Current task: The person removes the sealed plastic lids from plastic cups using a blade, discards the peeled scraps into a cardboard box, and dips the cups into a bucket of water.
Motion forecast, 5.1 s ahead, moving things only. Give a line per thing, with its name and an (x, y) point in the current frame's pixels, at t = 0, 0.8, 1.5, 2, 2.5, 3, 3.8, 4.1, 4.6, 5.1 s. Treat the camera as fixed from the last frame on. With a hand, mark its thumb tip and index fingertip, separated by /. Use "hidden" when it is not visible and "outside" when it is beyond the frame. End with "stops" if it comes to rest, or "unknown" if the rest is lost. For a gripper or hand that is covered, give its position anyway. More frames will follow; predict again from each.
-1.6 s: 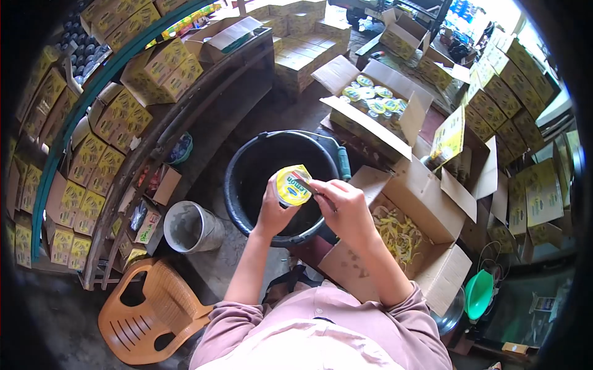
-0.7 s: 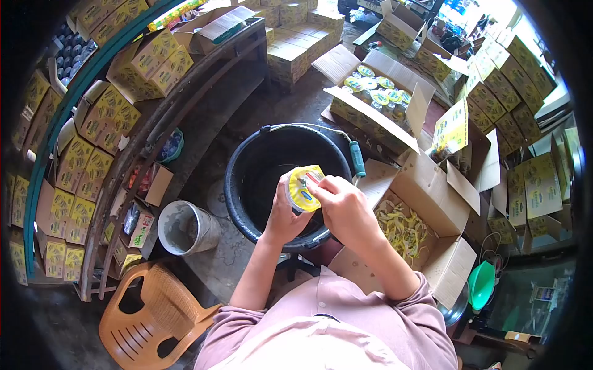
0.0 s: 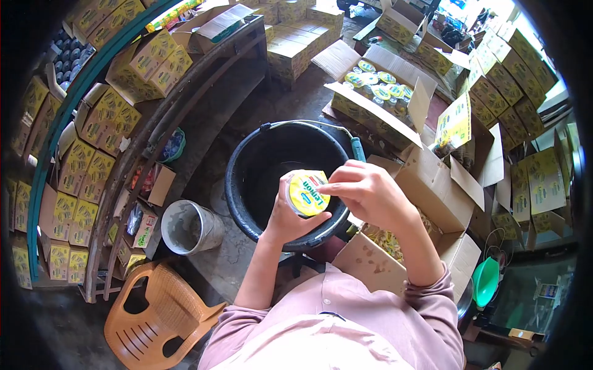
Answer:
clear plastic cup with yellow lemon seal: (307, 193) (305, 197) (303, 189) (260, 189) (258, 178) (265, 184) (252, 202) (257, 210) (248, 204) (282, 222)
flat metal blade: (317, 189) (311, 196) (336, 173) (400, 218) (416, 267) (405, 266) (413, 273) (425, 278) (447, 280) (448, 281)
left hand: (326, 212)/(301, 172) (325, 208)/(311, 179) (317, 204)/(301, 174) (282, 202)/(288, 180) (262, 196)/(268, 174) (261, 203)/(269, 180) (245, 214)/(247, 190) (255, 220)/(251, 196) (247, 211)/(240, 186) (288, 234)/(272, 210)
right hand: (341, 195)/(321, 190) (334, 205)/(317, 200) (365, 178)/(349, 172) (404, 228)/(409, 216) (419, 267)/(423, 260) (410, 264)/(409, 259) (416, 269)/(416, 268) (429, 277)/(429, 272) (450, 282)/(450, 275) (451, 282)/(451, 276)

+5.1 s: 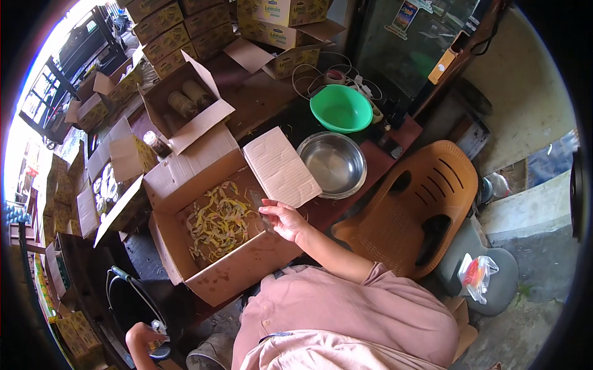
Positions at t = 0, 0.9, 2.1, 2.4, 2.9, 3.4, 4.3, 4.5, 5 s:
clear plastic cup with yellow lemon seal: (158, 339) (112, 290) (166, 238) (164, 241) (159, 247) (158, 249) (152, 241) (156, 240) (164, 241)
flat metal blade: (261, 209) (254, 212) (165, 221) (162, 228) (159, 239) (155, 240) (154, 232) stops
left hand: (164, 341)/(151, 340) (118, 290)/(106, 289) (179, 256)/(157, 224) (178, 259)/(156, 228) (172, 266)/(157, 230) (169, 272)/(167, 235) (163, 258)/(144, 231) (172, 250)/(144, 230) (179, 256)/(156, 229)
right hand: (261, 209)/(262, 200) (254, 215)/(260, 203) (179, 226)/(167, 223) (178, 228)/(166, 226) (176, 235)/(156, 231) (173, 234)/(141, 224) (171, 227)/(162, 224) stops

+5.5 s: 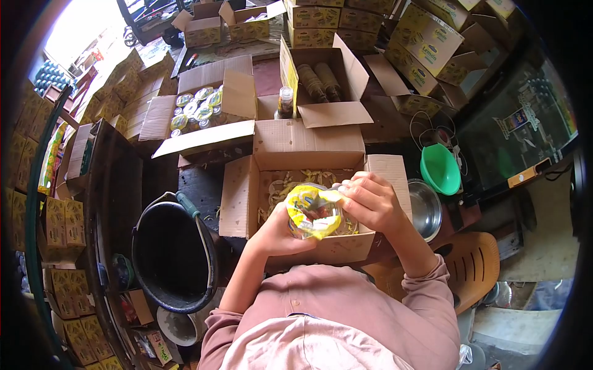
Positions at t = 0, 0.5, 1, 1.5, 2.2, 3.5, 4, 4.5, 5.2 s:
clear plastic cup with yellow lemon seal: (311, 213) (306, 230) (307, 223) (307, 209) (312, 234) (287, 228) (289, 229) (296, 206) (280, 210)
flat metal blade: (329, 196) (321, 202) (318, 198) (317, 194) (321, 203) hidden (313, 203) (348, 184) (318, 211)
left hand: (317, 239)/(321, 204) (306, 264)/(326, 246) (300, 241)/(320, 208) (317, 232)/(310, 197) (308, 271)/(321, 262) (278, 231)/(306, 227) (294, 233)/(308, 224) (306, 228)/(294, 193) (300, 229)/(270, 196)
right hand: (342, 201)/(342, 197) (332, 208)/(332, 205) (334, 201)/(335, 195) (339, 196)/(338, 192) (329, 206)/(333, 206) (341, 185)/(339, 183) (320, 210)/(315, 206) (342, 188)/(343, 183) (314, 218)/(322, 214)

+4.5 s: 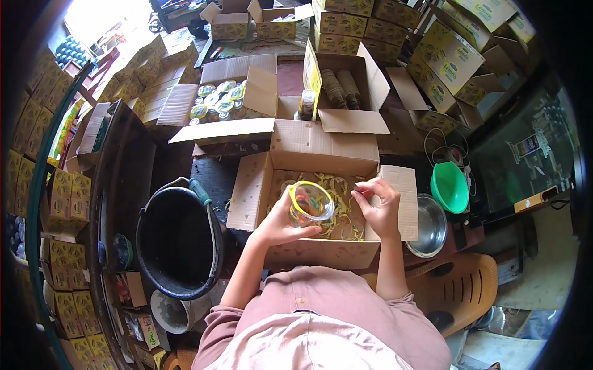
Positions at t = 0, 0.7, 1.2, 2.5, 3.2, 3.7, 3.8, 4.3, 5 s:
clear plastic cup with yellow lemon seal: (309, 205) (294, 206) (300, 208) (302, 212) (305, 216) (301, 210) (301, 210) (307, 217) (308, 221)
flat metal blade: (361, 190) (332, 211) (334, 206) (330, 193) (330, 194) (333, 206) (333, 207) (336, 194) (332, 196)
left hand: (317, 227)/(309, 192) (311, 228)/(286, 192) (313, 225)/(290, 197) (315, 235)/(299, 194) (318, 241)/(308, 200) (317, 232)/(300, 192) (317, 232)/(300, 192) (319, 239)/(305, 197) (321, 245)/(307, 203)
right hand: (355, 193)/(358, 188) (327, 217)/(337, 214) (328, 214)/(335, 210) (330, 207)/(335, 200) (331, 208)/(335, 202) (331, 215)/(336, 210) (332, 216)/(336, 211) (334, 210)/(337, 202) (332, 209)/(335, 202)

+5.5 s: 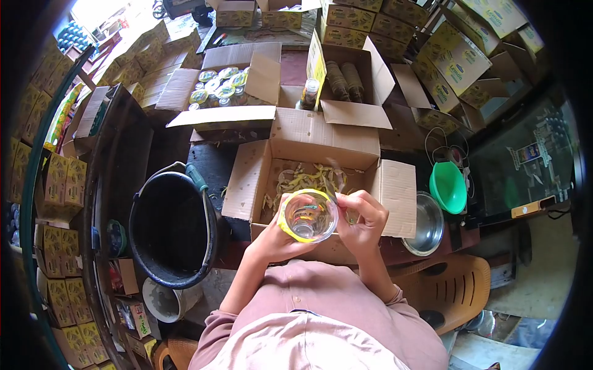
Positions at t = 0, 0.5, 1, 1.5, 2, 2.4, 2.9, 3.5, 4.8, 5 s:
clear plastic cup with yellow lemon seal: (309, 217) (304, 208) (302, 206) (304, 207) (302, 208) (307, 214) (301, 205) (302, 205) (307, 203) (309, 209)
flat metal blade: (331, 191) (334, 194) (329, 194) (339, 189) (335, 207) (334, 196) (333, 207) (332, 202) (337, 198) (338, 192)
left hand: (317, 241)/(309, 200) (311, 231)/(304, 190) (318, 230)/(305, 191) (322, 230)/(308, 191) (320, 229)/(305, 191) (319, 236)/(310, 198) (315, 227)/(300, 191) (316, 226)/(301, 185) (318, 223)/(301, 186) (315, 229)/(308, 193)
right hand: (334, 204)/(336, 196) (333, 202)/(336, 196) (332, 204)/(335, 199) (335, 204)/(341, 198) (331, 217)/(336, 213) (333, 210)/(336, 203) (331, 212)/(336, 206) (331, 210)/(335, 206) (332, 209)/(337, 204) (334, 207)/(339, 200)

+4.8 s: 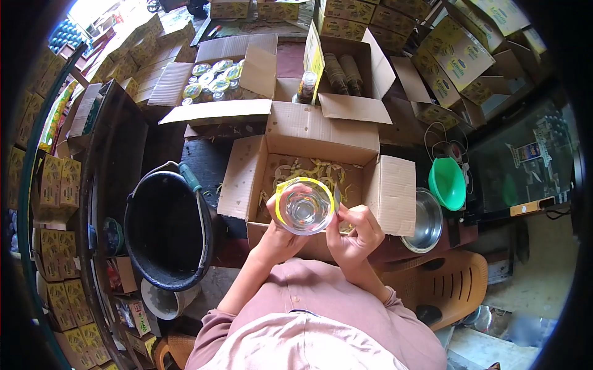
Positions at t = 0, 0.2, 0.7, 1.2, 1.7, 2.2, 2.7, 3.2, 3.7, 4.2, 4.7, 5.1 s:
clear plastic cup with yellow lemon seal: (305, 206) (307, 211) (297, 202) (303, 207) (302, 209) (300, 208) (304, 214) (303, 216) (299, 214) (304, 223) (305, 221) (302, 206)
flat metal blade: (337, 202) (338, 195) (333, 208) (337, 200) (334, 200) (337, 203) (338, 203) (333, 201) (334, 206) (331, 199) (332, 198) (337, 181)
left hand: (316, 226)/(298, 189) (313, 231)/(306, 196) (310, 224)/(292, 184) (314, 228)/(295, 187) (310, 231)/(300, 193) (312, 231)/(293, 189) (312, 238)/(301, 195) (309, 243)/(302, 196) (317, 240)/(301, 191) (316, 250)/(310, 202) (315, 249)/(310, 199) (300, 222)/(297, 186)
right hand: (331, 213)/(337, 209) (333, 211)/(339, 204) (328, 217)/(338, 219) (329, 214)/(336, 213) (330, 213)/(336, 211) (330, 218)/(337, 216) (332, 216)/(339, 212) (330, 214)/(336, 208) (330, 218)/(337, 216) (332, 216)/(337, 212) (330, 213)/(338, 208) (338, 197)/(343, 197)

